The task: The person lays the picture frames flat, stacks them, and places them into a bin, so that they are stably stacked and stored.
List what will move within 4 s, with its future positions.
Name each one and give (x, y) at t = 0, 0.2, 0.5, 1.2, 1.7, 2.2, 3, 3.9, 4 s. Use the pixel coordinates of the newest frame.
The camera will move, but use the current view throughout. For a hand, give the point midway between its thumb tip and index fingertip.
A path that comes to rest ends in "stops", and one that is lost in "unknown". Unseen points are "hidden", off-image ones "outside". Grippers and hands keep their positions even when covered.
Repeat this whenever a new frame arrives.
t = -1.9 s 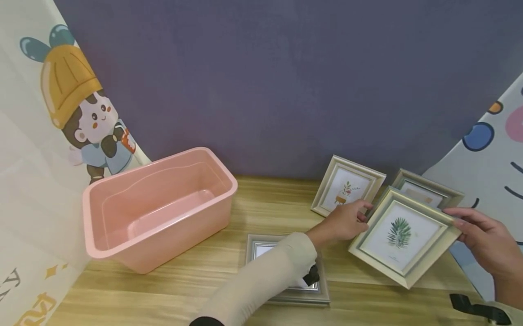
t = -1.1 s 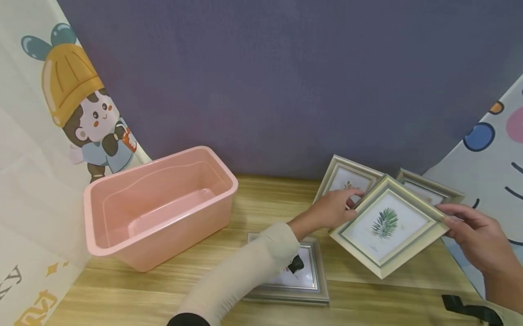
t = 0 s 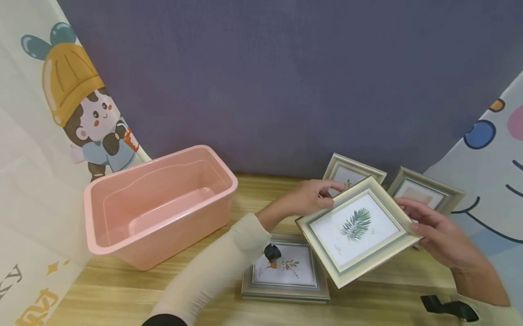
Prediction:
picture frame with green leaf print: (357, 229) (350, 232) (339, 236) (326, 243) (322, 244) (322, 238) (324, 232) (319, 233) (319, 233)
left hand: (343, 197) (337, 200) (329, 203) (321, 210) (315, 211) (301, 208) (281, 209) stops
right hand: (406, 214) (396, 214) (382, 215) (365, 219) (358, 221) (360, 219) (365, 216) (360, 217) (359, 218)

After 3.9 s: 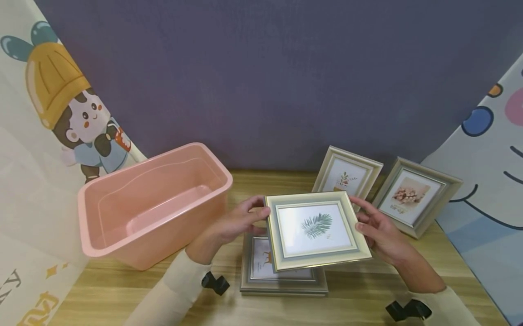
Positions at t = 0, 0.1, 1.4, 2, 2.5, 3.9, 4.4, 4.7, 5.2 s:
picture frame with green leaf print: (315, 228) (315, 228) (305, 237) (294, 244) (289, 250) (284, 252) stops
left hand: (274, 208) (273, 206) (267, 214) (259, 221) (255, 226) (253, 229) (253, 229) (253, 225) (263, 211)
right hand: (356, 211) (356, 212) (343, 220) (332, 230) (326, 238) (322, 242) (322, 243) (322, 243) (331, 228)

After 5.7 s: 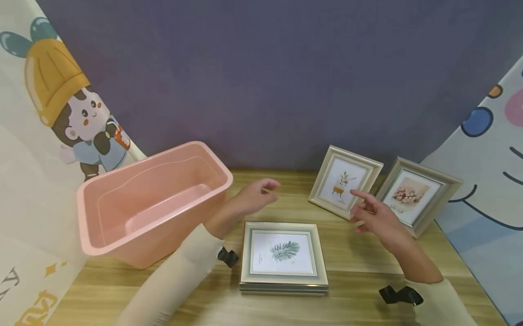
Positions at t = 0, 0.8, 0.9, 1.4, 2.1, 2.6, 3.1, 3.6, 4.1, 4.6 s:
left hand: (283, 192) (310, 173) (312, 171) (318, 169) (324, 169) (324, 169) (323, 167) (322, 164) (321, 158) (320, 156)
right hand: (355, 200) (386, 170) (387, 169) (387, 168) (385, 168) (384, 167) (383, 165) (384, 160) (384, 160) (383, 164)

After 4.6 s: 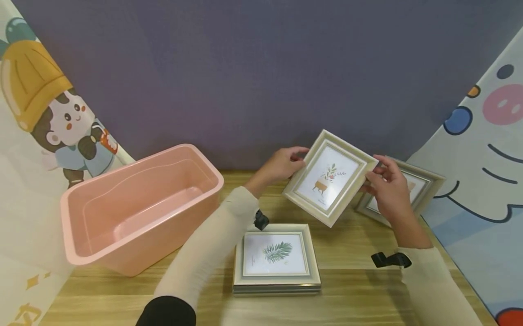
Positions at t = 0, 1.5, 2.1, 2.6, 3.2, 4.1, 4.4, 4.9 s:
picture frame with deer print: (329, 177) (305, 210) (302, 212) (302, 211) (303, 205) (310, 201) stops
left hand: (311, 156) (299, 180) (301, 180) (300, 180) (296, 175) (275, 175) (270, 179) (270, 179)
right hand: (372, 163) (349, 196) (344, 196) (341, 197) (344, 193) (351, 192) stops

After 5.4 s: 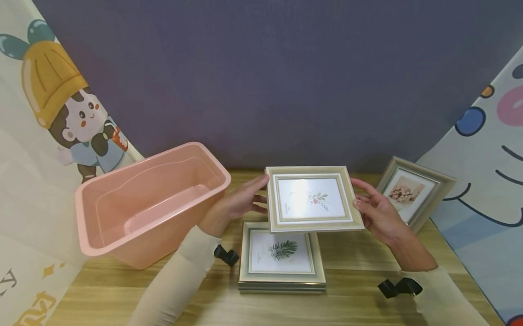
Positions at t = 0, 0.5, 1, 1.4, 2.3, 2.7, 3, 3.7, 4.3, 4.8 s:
picture frame with deer print: (311, 198) (310, 200) (307, 205) (303, 212) (292, 229) (289, 236) (286, 239) (283, 244) stops
left hand: (273, 178) (270, 176) (269, 180) (265, 189) (254, 205) (251, 212) (249, 216) (247, 221) stops
right hand: (355, 191) (353, 193) (349, 197) (344, 204) (330, 224) (326, 230) (324, 234) (323, 239) stops

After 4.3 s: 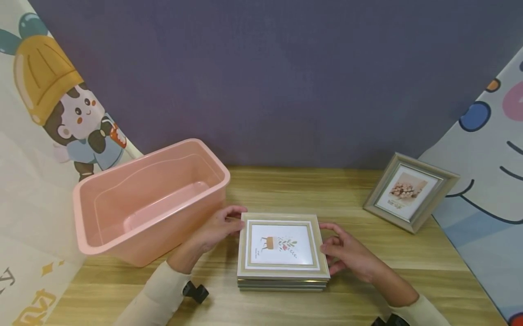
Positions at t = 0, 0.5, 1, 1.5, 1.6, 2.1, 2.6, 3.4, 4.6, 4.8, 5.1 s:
left hand: (247, 220) (247, 220) (248, 219) (258, 207) (261, 205) (287, 195) (316, 189) (364, 183) (383, 179) (384, 181) (386, 183)
right hand: (322, 238) (322, 238) (322, 238) (325, 235) (327, 233) (341, 220) (364, 201) (413, 162) (429, 163) stops

